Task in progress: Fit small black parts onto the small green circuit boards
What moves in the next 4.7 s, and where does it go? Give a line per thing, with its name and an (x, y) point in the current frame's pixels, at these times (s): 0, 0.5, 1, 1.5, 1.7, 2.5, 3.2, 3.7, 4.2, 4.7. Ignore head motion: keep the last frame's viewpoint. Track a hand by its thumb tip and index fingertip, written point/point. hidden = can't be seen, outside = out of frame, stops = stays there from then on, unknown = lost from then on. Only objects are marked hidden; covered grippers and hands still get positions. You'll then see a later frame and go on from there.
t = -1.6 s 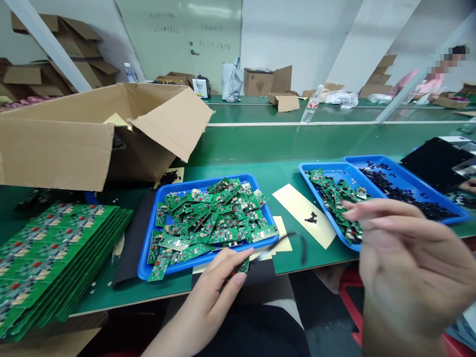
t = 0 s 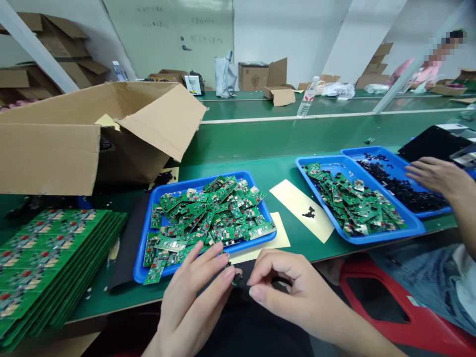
small green circuit board: (235, 277) (245, 273) (245, 262) (237, 256) (237, 261) (241, 268) (249, 281) (253, 295) (253, 258) (257, 252)
thin black foam strip: (277, 282) (280, 267) (269, 296) (262, 265) (263, 266) (272, 252) (282, 264) (281, 272) (279, 275) hidden
left hand: (220, 280)/(233, 275) (236, 281)/(255, 252) (240, 268)/(251, 235) (238, 265)/(243, 232) (241, 267)/(245, 239) (243, 271)/(249, 258) (237, 284)/(254, 289) (239, 293)/(252, 302) (239, 281)/(247, 244) (244, 276)/(256, 253)
right hand: (250, 293)/(254, 295) (269, 271)/(269, 279) (259, 288)/(255, 304) (260, 270)/(258, 278) (256, 267)/(261, 272) (264, 252)/(265, 257) (268, 271)/(271, 281) (258, 287)/(263, 292) (258, 272)/(254, 281) (258, 266)/(253, 279)

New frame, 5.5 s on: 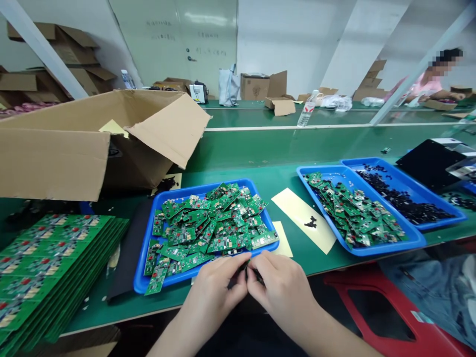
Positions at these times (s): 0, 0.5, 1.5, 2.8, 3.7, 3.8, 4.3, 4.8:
small green circuit board: (254, 280) (248, 289) (264, 273) hidden hidden hidden hidden hidden
thin black foam strip: hidden (301, 240) (287, 272) (324, 228) (280, 247) (281, 252) (289, 261) (265, 271)
small green circuit board: hidden hidden hidden hidden (256, 243) (258, 248) (258, 260) (253, 256)
left hand: (242, 273)/(254, 260) (230, 279)/(246, 267) (248, 258)/(251, 258) (238, 229)/(243, 217) (237, 255)/(246, 254) (234, 258)/(246, 256) (232, 266)/(248, 263) (248, 255)/(243, 236)
right hand: (257, 265)/(254, 278) (288, 235)/(284, 242) (277, 283)/(280, 254) (318, 225)/(313, 219) (273, 250)/(276, 229) (271, 258)/(275, 233) (281, 266)/(281, 241) (268, 283)/(260, 278)

